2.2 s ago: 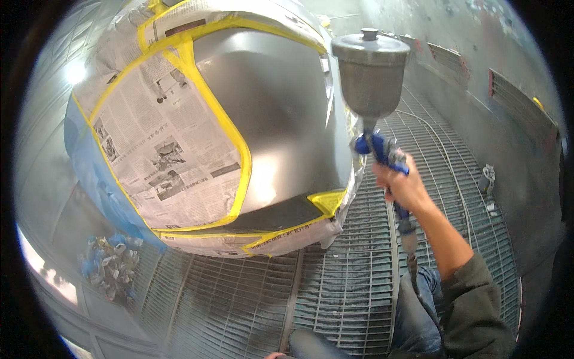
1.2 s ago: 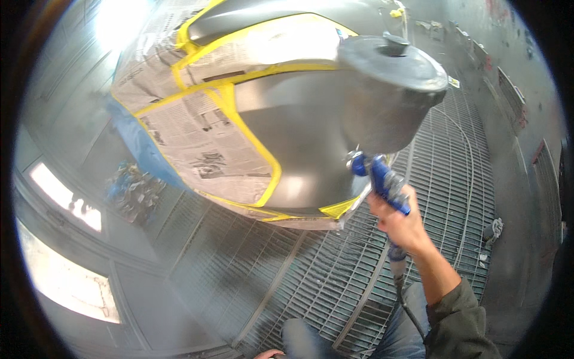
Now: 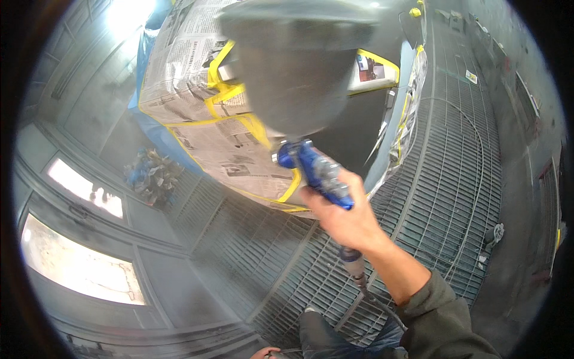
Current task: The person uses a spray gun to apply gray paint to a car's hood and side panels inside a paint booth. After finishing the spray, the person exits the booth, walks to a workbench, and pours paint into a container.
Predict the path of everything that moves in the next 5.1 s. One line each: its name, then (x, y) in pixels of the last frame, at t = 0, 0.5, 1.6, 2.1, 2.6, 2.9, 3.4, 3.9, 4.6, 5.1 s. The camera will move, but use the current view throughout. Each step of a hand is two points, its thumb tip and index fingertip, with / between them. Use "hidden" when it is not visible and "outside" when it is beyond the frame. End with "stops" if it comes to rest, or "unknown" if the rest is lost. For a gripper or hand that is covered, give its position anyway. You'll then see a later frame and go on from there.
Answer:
blue spray gun with gray cup: (300, 148) (426, 106) (419, 321) (477, 313) (472, 331) (461, 348) hidden hidden hidden hidden
round gray cup lid: (296, 16) (442, 37) (536, 256) (554, 247) hidden hidden hidden hidden hidden hidden
gray air hose: (386, 310) (432, 269) outside (400, 336) (358, 350) (336, 352) outside outside (386, 342) (518, 232)
beige wiping cloth: hidden hidden hidden (220, 304) (94, 86) (158, 38) (136, 34) (136, 34) (136, 34) hidden
left hand: (274, 353)/(276, 349) (319, 344)/(318, 342) (255, 358)/(258, 353) (193, 274)/(212, 283) (93, 90)/(89, 98) (156, 39)/(153, 39) (411, 344)/(433, 327) unknown
right hand: (305, 196)/(303, 155) (423, 127)/(425, 135) (397, 355)/(392, 313) (459, 351)/(452, 320) outside/(447, 327) outside/(439, 346) unknown

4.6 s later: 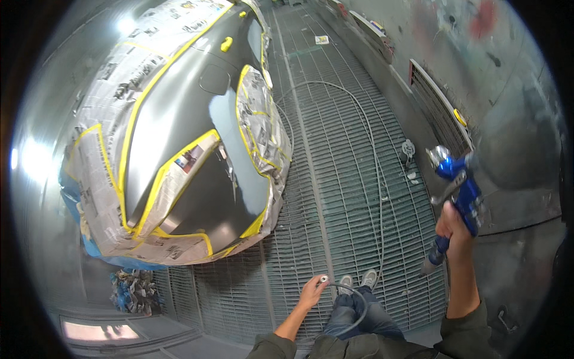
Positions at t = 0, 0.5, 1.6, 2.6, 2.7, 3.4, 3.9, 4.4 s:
blue spray gun with gray cup: (465, 175) (464, 267) (455, 305) (496, 286) (496, 285) (490, 330) (499, 336) hidden
round gray cup lid: hidden (513, 243) (471, 325) (492, 280) (493, 276) (477, 349) (491, 347) hidden
gray air hose: (357, 294) (410, 146) (410, 146) (410, 146) (410, 146) (410, 146) hidden hidden
left hand: (328, 282)/(325, 277) (317, 296)/(317, 292) (463, 311)/(469, 291) (476, 286)/(476, 280) (483, 287)/(483, 281) (484, 326)/(487, 323) (481, 327)/(482, 323) (485, 322)/(488, 320)
right hand: (448, 204)/(453, 228) (447, 282)/(447, 287) (464, 322)/(470, 309) unknown

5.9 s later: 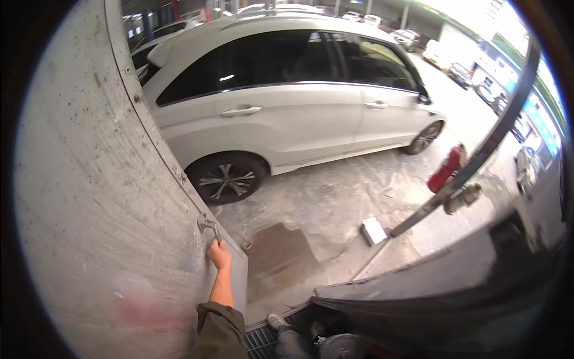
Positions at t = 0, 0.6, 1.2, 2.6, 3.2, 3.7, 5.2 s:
blue spray gun with gray cup: (332, 346) (348, 241) (232, 206) (93, 209) (68, 234) (58, 253) (51, 281)
round gray cup lid: (343, 347) (348, 238) (222, 209) (75, 205) (55, 232) (45, 251) (51, 296)
gray metal booth door: (117, 215) (129, 322) hidden hidden hidden hidden hidden
left hand: (223, 241)/(220, 241) (228, 254)/(228, 259) (229, 220)/(220, 228) (77, 202)/(75, 199) (58, 232)/(55, 227) (47, 250)/(43, 251) (50, 297)/(52, 298)
right hand: (350, 327)/(350, 321) (338, 243)/(333, 242) (227, 215)/(223, 217) (94, 209)/(92, 211) (69, 233)/(68, 234) (59, 254)/(58, 253) (51, 279)/(50, 279)

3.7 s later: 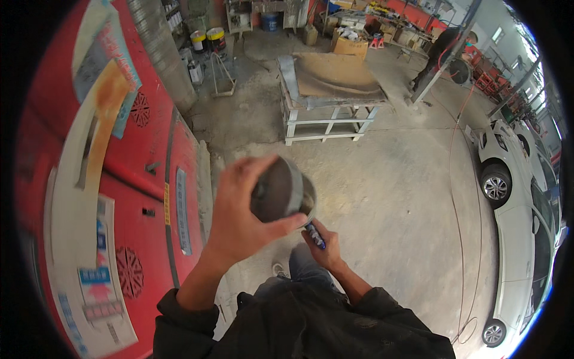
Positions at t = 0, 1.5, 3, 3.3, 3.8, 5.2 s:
blue spray gun with gray cup: (309, 220) (259, 24) (190, 56) (186, 54) (180, 54) (262, 0)
round gray cup lid: (275, 191) (221, 23) hidden hidden hidden (232, 6)
left hand: (295, 218)/(274, 158) (214, 34)/(219, 39) unknown
right hand: (304, 234)/(309, 216) (265, 35)/(267, 30) (199, 52)/(193, 51) (194, 48)/(188, 49) (185, 46)/(181, 49) (263, 7)/(264, 8)

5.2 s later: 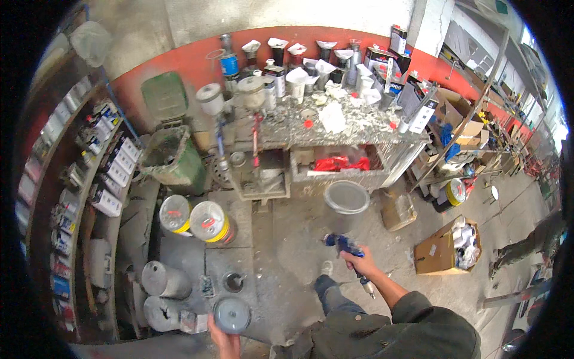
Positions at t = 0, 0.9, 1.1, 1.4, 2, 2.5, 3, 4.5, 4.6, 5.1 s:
blue spray gun with gray cup: (343, 229) (362, 113) (340, 110) (293, 102) stops
round gray cup lid: (231, 315) (340, 124) (346, 118) stops
pale lilac paper paint strainer: (370, 96) (370, 96) (370, 96) (370, 96) (370, 96) (370, 96) (373, 96) (290, 79) stops
slotted metal mixing stick: hidden (386, 70) (386, 70) (386, 70) (386, 70) (386, 70) (386, 70) (391, 69) (391, 69) (396, 63)
left hand: (207, 316)/(216, 309) (329, 130)/(329, 132) (319, 148)/(321, 147) (297, 174)/(292, 170) (285, 176)/(279, 163) (281, 173)/(268, 166) (316, 160)/(304, 157) (395, 113)/(378, 104) (395, 110)/(380, 101) (397, 110)/(385, 100)
right hand: (340, 255)/(344, 258) (356, 161)/(357, 165) (338, 156)/(337, 158) (292, 146)/(295, 140) (292, 142)/(296, 131) (370, 114)/(373, 111) (373, 110)/(374, 108) (395, 116)/(394, 114) (396, 118)/(395, 117) (407, 106)/(407, 103)

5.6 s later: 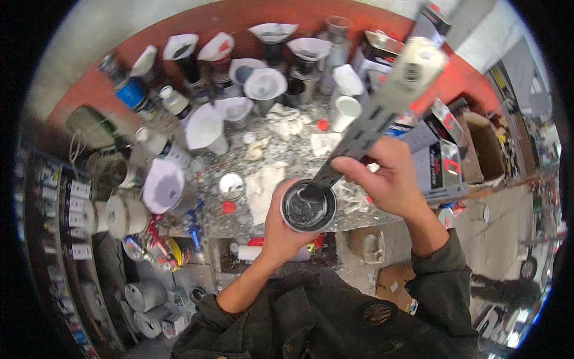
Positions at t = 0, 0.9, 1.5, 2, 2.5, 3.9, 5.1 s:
mixing cup of metallic gray paint: (308, 206) (141, 248) (115, 223) (120, 228) (123, 223) (235, 242) (265, 237)
slotted metal mixing stick: (377, 117) (104, 178) (182, 103) (181, 101) (205, 99) (208, 160) (244, 149)
small clear plastic cup: (393, 201) (393, 201) (393, 201) (393, 201) (393, 201) (393, 201) (367, 169)
slotted gray mixing stick: (444, 194) (444, 194) (444, 194) (444, 194) (444, 194) (444, 194) (398, 127)
left hand: (323, 226)/(296, 181) (193, 250)/(152, 226) (159, 226)/(119, 213) (156, 237)/(116, 225) (159, 233)/(119, 219) (248, 257)/(211, 210) (280, 251)/(226, 211)
right hand: (336, 166)/(340, 156) (141, 208)/(134, 196) (145, 65)/(149, 50) (143, 100)/(147, 80) (188, 68)/(190, 53) (379, 227)/(394, 222) (358, 182)/(364, 164)

